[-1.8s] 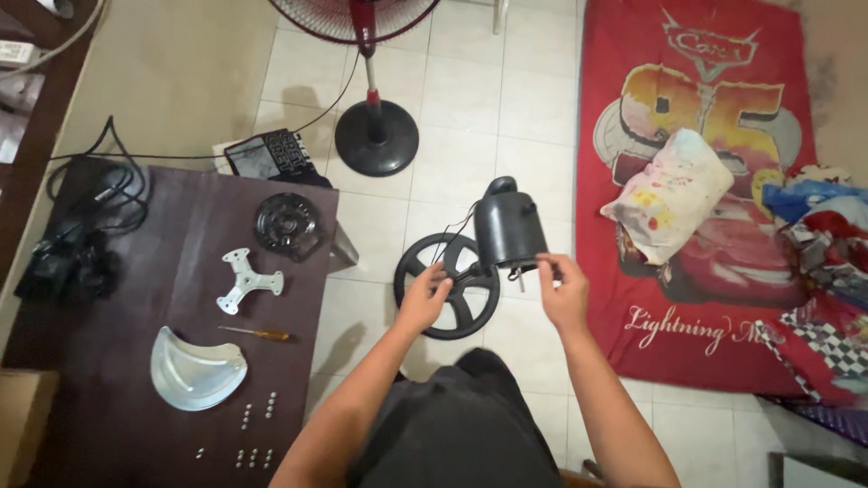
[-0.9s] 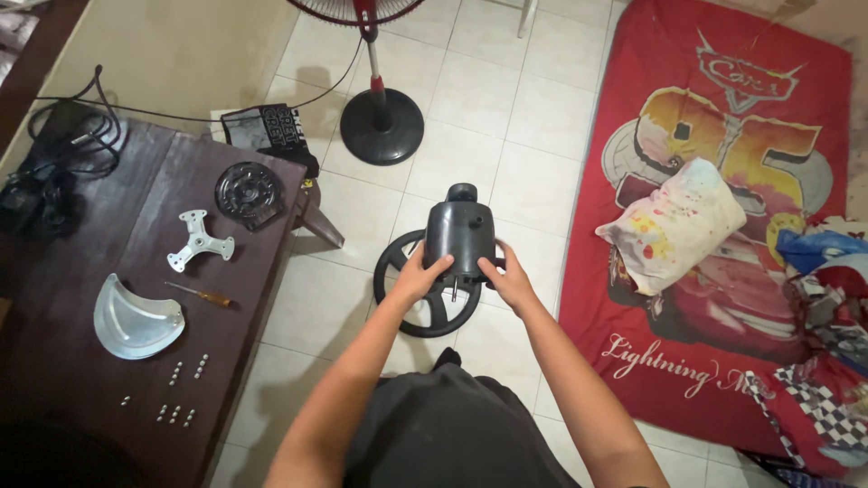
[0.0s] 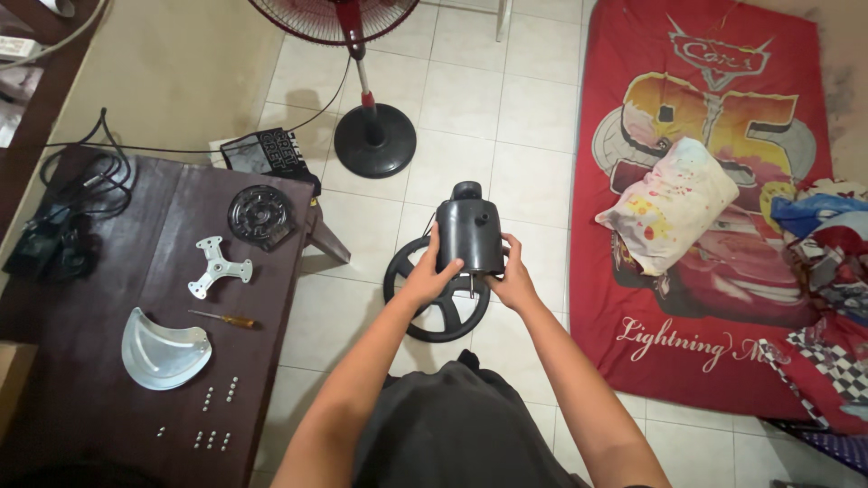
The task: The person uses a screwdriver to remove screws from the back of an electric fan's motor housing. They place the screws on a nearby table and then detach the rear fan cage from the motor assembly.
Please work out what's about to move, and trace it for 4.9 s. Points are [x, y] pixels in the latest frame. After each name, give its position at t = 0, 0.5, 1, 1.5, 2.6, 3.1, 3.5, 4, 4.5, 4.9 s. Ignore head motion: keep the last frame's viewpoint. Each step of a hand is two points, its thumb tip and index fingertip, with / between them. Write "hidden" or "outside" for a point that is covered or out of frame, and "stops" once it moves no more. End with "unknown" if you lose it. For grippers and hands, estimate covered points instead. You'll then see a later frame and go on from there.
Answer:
black fan motor housing: [469, 235] [468, 232] [467, 233] [467, 228] [441, 227] stops
round black slotted motor cover plate: [262, 216] [262, 216] [262, 216] [262, 216] [262, 216] [262, 216] [262, 216] [255, 220] [268, 231] [304, 271]
left hand: [462, 262]/[432, 220] [456, 274]/[437, 222] [450, 275]/[435, 226] [433, 280]/[429, 239] [263, 377]/[260, 381] [189, 322]/[186, 314] [228, 254]/[211, 243] [246, 229]/[212, 228] [241, 238]/[210, 235] [265, 288]/[243, 270]
right hand: [480, 277]/[506, 232] [489, 272]/[499, 223] [479, 277]/[499, 224] [495, 280]/[505, 228] [326, 324]/[330, 325] [246, 272]/[251, 272] [262, 222]/[267, 221] [276, 210]/[277, 199] [290, 220]/[298, 213] [324, 270]/[325, 261]

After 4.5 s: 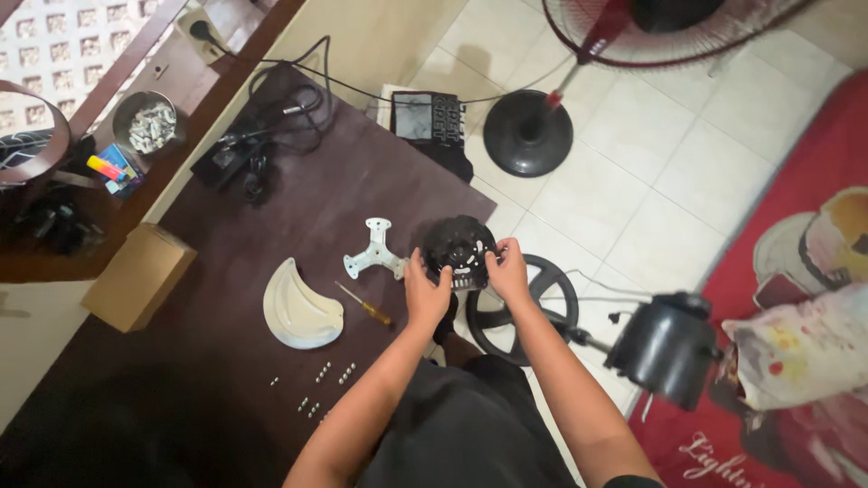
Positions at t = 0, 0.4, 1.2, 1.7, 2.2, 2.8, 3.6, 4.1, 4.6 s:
round black slotted motor cover plate: [458, 251] [499, 329] [610, 417] [647, 445] [662, 412] [629, 393] [629, 382] [625, 377] [639, 382]
left hand: [448, 267]/[416, 247] [474, 351]/[456, 319] [636, 466]/[631, 429] [633, 457]/[650, 435] [613, 398]/[614, 394] [618, 408]/[613, 394] [619, 394]/[614, 381] [617, 335]/[592, 310] [656, 369]/[625, 321]
right hand: [489, 254]/[498, 249] [533, 351]/[534, 340] outside/[636, 465] [708, 477]/[694, 457] [726, 453]/[720, 441] [670, 420]/[670, 407] [669, 408]/[671, 398] [671, 408]/[671, 400] [682, 413]/[680, 407]

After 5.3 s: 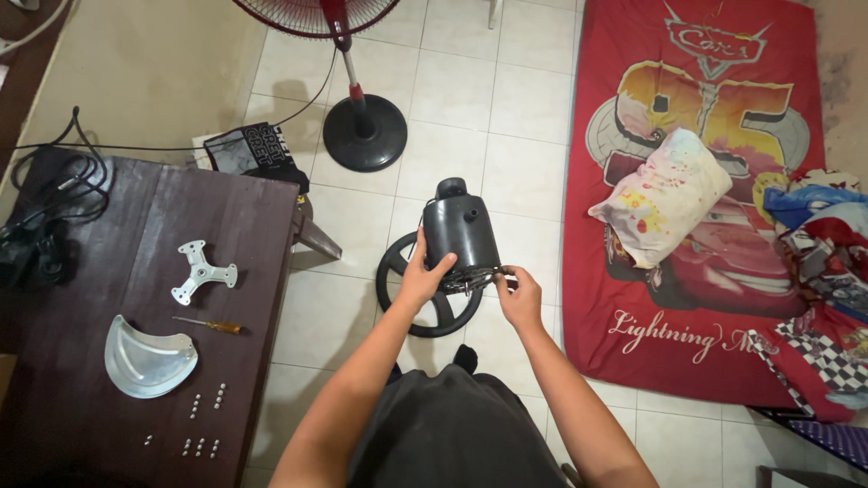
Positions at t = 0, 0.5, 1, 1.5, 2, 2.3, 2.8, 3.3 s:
left hand: [453, 257]/[421, 227] [452, 263]/[426, 225] [454, 282]/[428, 229] [445, 279]/[425, 254] [436, 287]/[427, 278] [436, 287]/[430, 281] [441, 289]/[435, 276] [445, 288]/[437, 274]
right hand: [497, 275]/[502, 269] [501, 272]/[503, 249] [501, 270]/[502, 249] [496, 271]/[500, 253] [506, 257]/[483, 267] [492, 258]/[475, 271] [497, 259]/[477, 270] [499, 265]/[479, 273]

